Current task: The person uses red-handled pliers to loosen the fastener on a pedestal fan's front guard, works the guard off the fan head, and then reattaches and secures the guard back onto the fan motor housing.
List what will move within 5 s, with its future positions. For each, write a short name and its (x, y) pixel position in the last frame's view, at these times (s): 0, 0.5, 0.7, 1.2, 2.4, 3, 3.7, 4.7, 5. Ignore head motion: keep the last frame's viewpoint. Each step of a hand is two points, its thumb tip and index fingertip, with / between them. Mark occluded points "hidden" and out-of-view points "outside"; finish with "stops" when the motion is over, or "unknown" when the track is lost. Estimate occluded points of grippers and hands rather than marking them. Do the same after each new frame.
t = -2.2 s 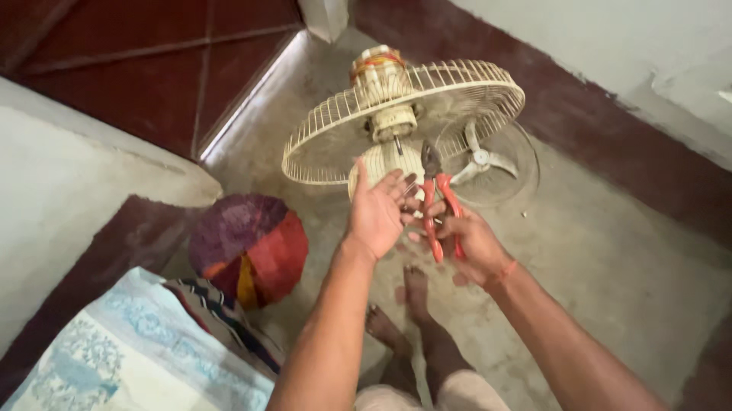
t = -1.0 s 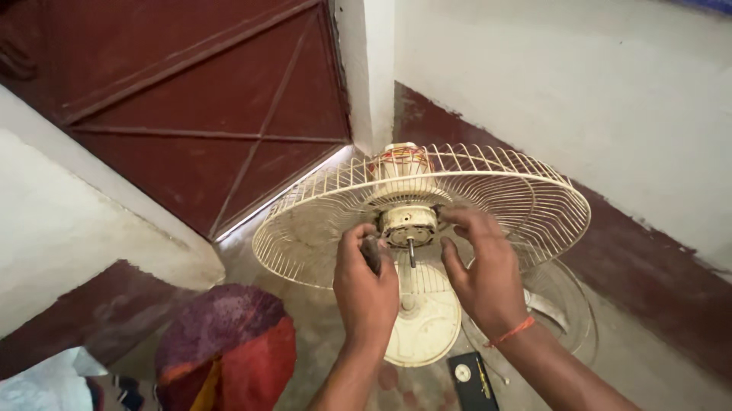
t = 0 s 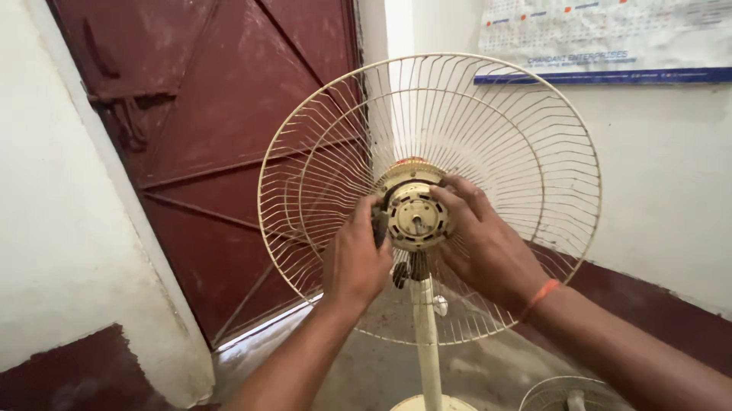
red-handled pliers: (379, 231) (390, 233) (389, 235) (346, 292) (336, 290) (356, 305) hidden (374, 321) (377, 319)
cream pedestal fan head with wire guard: (416, 217) (419, 210) (419, 208) (416, 201) (413, 200) (413, 206) (418, 203) stops
left hand: (387, 235)/(374, 199) (400, 244)/(380, 186) (401, 240)/(374, 187) (421, 247)/(391, 187) (405, 249)/(389, 195) (397, 243)/(384, 228) (395, 239)/(383, 231) (399, 235)/(382, 223) (399, 234)/(384, 224)
right hand: (439, 247)/(437, 190) (440, 237)/(433, 182) (439, 234)/(434, 183) (427, 241)/(433, 180) (425, 243)/(414, 174) (423, 242)/(414, 173) (422, 235)/(418, 175) (433, 242)/(446, 213) (441, 232)/(449, 217)

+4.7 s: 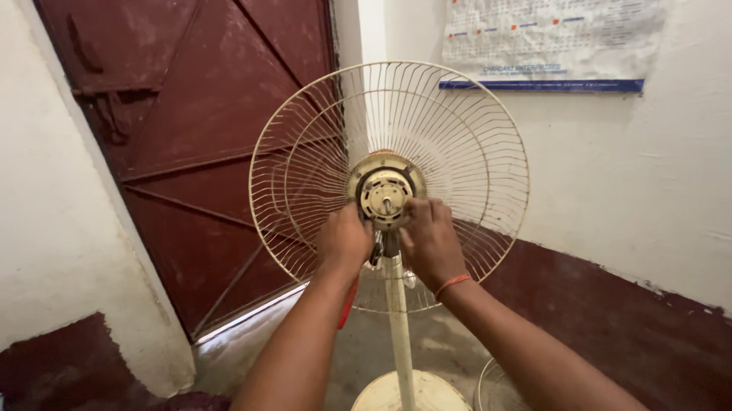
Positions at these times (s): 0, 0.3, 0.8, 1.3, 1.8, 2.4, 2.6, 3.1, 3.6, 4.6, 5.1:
red-handled pliers: (349, 299) (351, 297) hidden hidden hidden hidden hidden (353, 299) (353, 246) (354, 253) hidden
left hand: (370, 222)/(355, 212) (371, 222)/(357, 213) (369, 223)/(357, 217) (376, 223)/(364, 218) (374, 222)/(365, 217) (375, 222)/(364, 218) (374, 222)/(365, 217) (370, 222)/(363, 215) (372, 167)/(356, 173) (361, 171)/(356, 178) (377, 230)/(355, 214)
right hand: (399, 227)/(409, 201) (406, 218)/(413, 206) (408, 217)/(418, 212) (410, 218)/(421, 211) (412, 215)/(422, 216) (413, 215)/(420, 213) (416, 210)/(424, 210) (404, 161)/(412, 167) stops

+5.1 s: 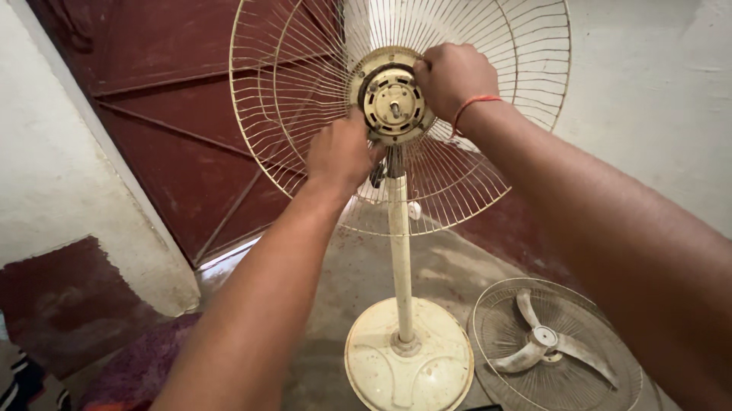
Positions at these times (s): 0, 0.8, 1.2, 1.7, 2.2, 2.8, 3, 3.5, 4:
red-handled pliers: hidden hidden hidden (353, 224) (409, 182) (421, 166) (426, 169) (431, 187) (455, 260)
left hand: (382, 145)/(357, 127) (372, 132)/(369, 132) (375, 132)/(371, 131) (376, 141)/(362, 133) (346, 125)/(375, 126) (336, 118)/(415, 110) (338, 115)/(411, 91) (327, 134)/(390, 93) (392, 179)/(445, 161)
right hand: (416, 63)/(426, 71) (418, 126)/(429, 113) (420, 132)/(432, 117) (421, 136)/(432, 118) (545, 26)/(476, 56) (636, 102)/(513, 48) (650, 109)/(524, 55) (721, 80)/(545, 64) (716, 233)/(559, 172)

